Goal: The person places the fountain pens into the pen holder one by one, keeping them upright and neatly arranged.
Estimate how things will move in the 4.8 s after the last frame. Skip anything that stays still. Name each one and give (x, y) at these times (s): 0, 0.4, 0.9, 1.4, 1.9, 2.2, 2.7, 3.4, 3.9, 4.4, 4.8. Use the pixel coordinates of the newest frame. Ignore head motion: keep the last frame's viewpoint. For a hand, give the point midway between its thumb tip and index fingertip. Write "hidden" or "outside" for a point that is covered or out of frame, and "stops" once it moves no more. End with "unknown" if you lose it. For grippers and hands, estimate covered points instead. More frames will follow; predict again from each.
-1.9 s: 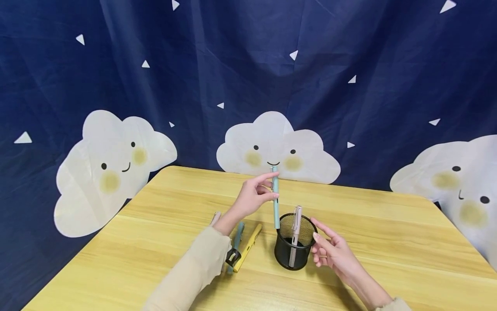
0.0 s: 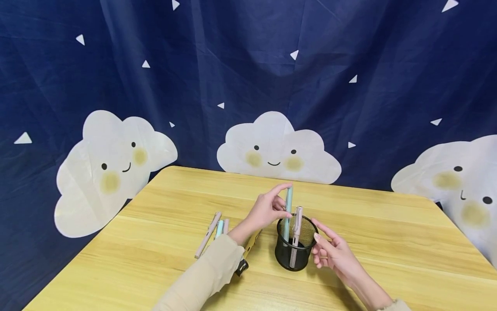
teal green fountain pen: (288, 216) (289, 222) (291, 226) (292, 229) (293, 231) (293, 235) stops
left hand: (292, 201) (294, 205) (296, 210) (297, 213) (298, 215) (298, 217) (295, 210) (282, 210) (275, 212) (263, 211) (254, 209)

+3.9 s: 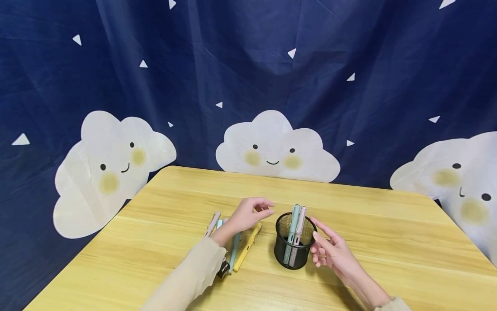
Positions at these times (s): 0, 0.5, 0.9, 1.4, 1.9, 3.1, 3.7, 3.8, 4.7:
left hand: (273, 211) (262, 211) (253, 209) (243, 206) (232, 207) (215, 210) (213, 217) (213, 217) (214, 221)

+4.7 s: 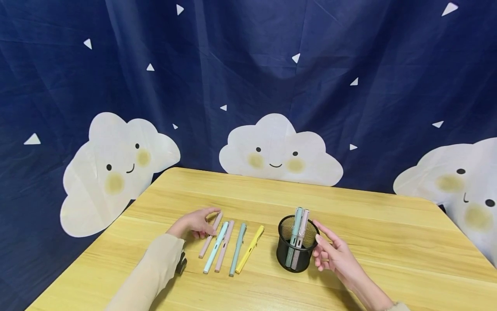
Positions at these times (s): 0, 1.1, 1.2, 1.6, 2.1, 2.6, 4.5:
pale pink fountain pen: (211, 235) (211, 235) (211, 235) (212, 231) (212, 227) (215, 223) (237, 218)
left hand: (217, 222) (218, 224) (217, 223) (218, 219) (217, 212) (220, 209) (244, 202)

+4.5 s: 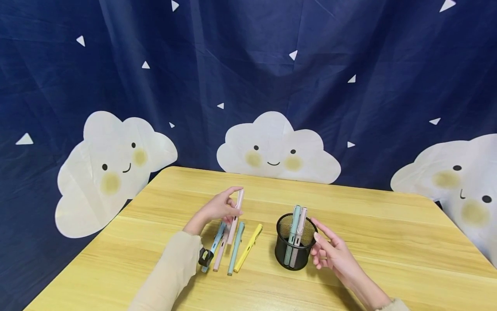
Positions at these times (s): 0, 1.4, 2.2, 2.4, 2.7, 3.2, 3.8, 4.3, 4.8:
pale pink fountain pen: (235, 217) (253, 211) (266, 205) (269, 204) (273, 202) (281, 199) (285, 203) (285, 208) (286, 214)
left hand: (241, 200) (258, 194) (269, 188) (272, 187) (276, 185) (284, 181) (289, 185) (290, 190) (292, 197)

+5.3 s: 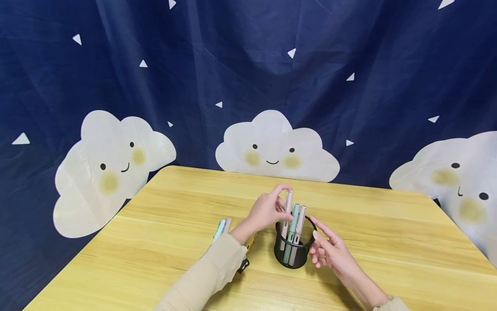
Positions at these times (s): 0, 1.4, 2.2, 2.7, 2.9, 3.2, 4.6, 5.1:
pale pink fountain pen: (286, 220) (288, 231) stops
left hand: (293, 205) (296, 212) (287, 205) (277, 204) (274, 203) (266, 202) (237, 204) (226, 209)

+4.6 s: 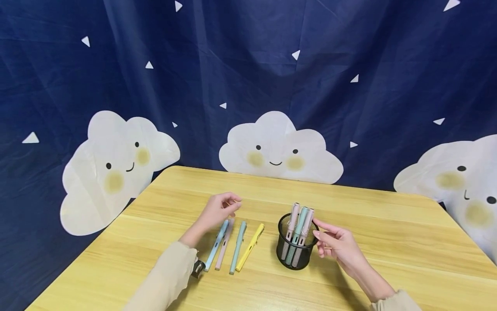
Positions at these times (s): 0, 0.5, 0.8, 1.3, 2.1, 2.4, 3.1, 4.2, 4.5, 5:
left hand: (240, 204) (229, 209) (226, 212) (223, 218) (222, 230) (223, 232) (223, 232) (223, 231) (223, 229) (223, 226)

